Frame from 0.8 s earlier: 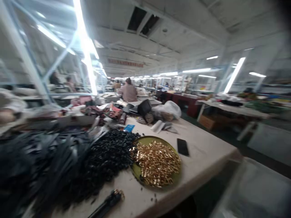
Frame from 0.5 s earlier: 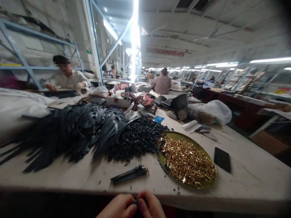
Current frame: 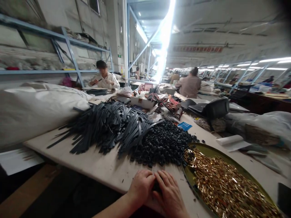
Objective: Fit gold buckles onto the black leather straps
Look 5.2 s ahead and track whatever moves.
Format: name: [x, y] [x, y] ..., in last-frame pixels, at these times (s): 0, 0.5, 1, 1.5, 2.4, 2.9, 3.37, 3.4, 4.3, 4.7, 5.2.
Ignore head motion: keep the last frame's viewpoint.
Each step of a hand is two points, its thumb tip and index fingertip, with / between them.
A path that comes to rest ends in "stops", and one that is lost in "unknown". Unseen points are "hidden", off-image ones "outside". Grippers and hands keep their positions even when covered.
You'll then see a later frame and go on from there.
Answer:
black leather strap with gold buckle: [156, 185] [155, 177] stops
black leather strap: hidden [129, 140] [160, 186] [150, 202] [145, 168] [135, 192] [146, 193] [146, 202] [168, 197] [168, 193] [168, 191]
left hand: [154, 178]/[155, 179] [132, 135]/[130, 135] [152, 187]/[151, 188] [161, 188]/[164, 185] [143, 164]/[140, 155] [161, 188]/[160, 189] [160, 201]/[163, 190] [158, 197]/[162, 191] [169, 200]/[166, 208] [170, 199]/[166, 206] [170, 197]/[170, 201]
right hand: [157, 185]/[155, 173] [157, 180]/[156, 166] [173, 173]/[171, 169] [170, 164]/[169, 164] [169, 192]/[168, 187] [170, 193]/[171, 190] [177, 192]/[174, 192] [177, 193]/[175, 192] [202, 175]/[201, 175] [194, 171]/[194, 172] [194, 163]/[193, 164]

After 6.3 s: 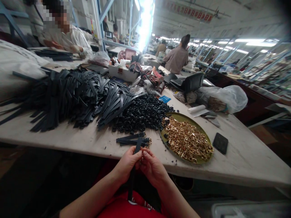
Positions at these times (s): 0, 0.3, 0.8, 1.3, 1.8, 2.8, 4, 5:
black leather strap: [135, 163] [135, 162] [139, 150] [138, 153] [140, 152] [143, 158] [140, 154] [139, 146]
gold buckle: [143, 156] [146, 156] [145, 155] [143, 158] [150, 149] [142, 159] [141, 151] [142, 152]
left hand: [145, 151]/[145, 152] [146, 152]/[147, 154] [146, 153]/[145, 155] [143, 159]/[144, 159] [141, 155]/[139, 163] [145, 159]/[141, 165] [144, 155]/[142, 153] [138, 148]/[138, 154]
right hand: [144, 153]/[142, 150] [149, 150]/[143, 150] [148, 156]/[147, 156] [146, 161]/[146, 151] [151, 152]/[150, 148] [147, 155]/[145, 159] [149, 148]/[146, 156] [144, 141]/[144, 144]

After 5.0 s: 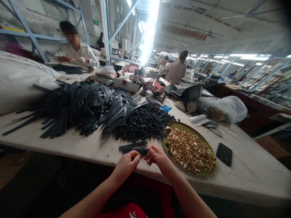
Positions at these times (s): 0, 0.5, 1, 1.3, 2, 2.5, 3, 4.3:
black leather strap: [141, 153] [144, 160] [147, 158] [144, 166] [142, 176] [144, 172] [144, 150] [131, 151]
gold buckle: [145, 160] [145, 160] [144, 157] [147, 166] [152, 175] hidden hidden [151, 153]
left hand: [141, 155]/[141, 161] [145, 162]/[144, 167] [145, 158]/[142, 156] [145, 163]/[141, 162] [144, 180]/[144, 176] [143, 175]/[145, 176] [145, 152]/[143, 156] [139, 145]/[141, 147]
right hand: [147, 148]/[146, 152] [147, 159]/[147, 161] [151, 153]/[148, 158] [147, 163]/[145, 167] [146, 175]/[144, 176] [146, 171]/[142, 166] [147, 148]/[144, 148] [150, 141]/[149, 145]

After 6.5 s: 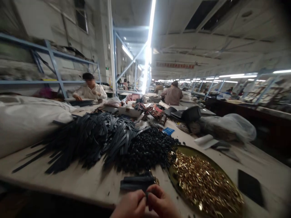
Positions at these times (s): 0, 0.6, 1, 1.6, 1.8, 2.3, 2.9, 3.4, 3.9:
black leather strap: [147, 197] [145, 185] [149, 191] [149, 193] [147, 183] [148, 182] [146, 183] [145, 189] [148, 201]
gold buckle: hidden hidden hidden [171, 173] [159, 176] [158, 180] [151, 188] [150, 195] [154, 192]
left hand: [148, 199]/[148, 208] [144, 187]/[144, 195] [148, 195]/[146, 202] [148, 196]/[146, 206] [148, 187]/[146, 195] [150, 187]/[151, 191] [148, 186]/[148, 192] [146, 193]/[147, 200] [148, 203]/[150, 213]
right hand: [150, 196]/[149, 194] [177, 166]/[177, 166] [171, 161]/[172, 163] [172, 170]/[172, 174] [162, 177]/[161, 177] [161, 178]/[160, 177] [150, 187]/[147, 185] [151, 191]/[151, 188] [155, 192]/[154, 191]

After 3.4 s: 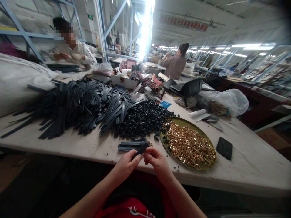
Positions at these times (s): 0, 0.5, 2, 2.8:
black leather strap: [140, 151] [142, 160] [145, 162] [142, 148]
gold buckle: [144, 156] [148, 153] [141, 161] [150, 144]
left hand: [140, 154]/[141, 159] [142, 162]/[143, 168] [144, 164]/[138, 170] [145, 149]/[143, 154]
right hand: [145, 153]/[145, 150] [149, 153]/[148, 152] [143, 163]/[145, 165] [156, 138]/[155, 138]

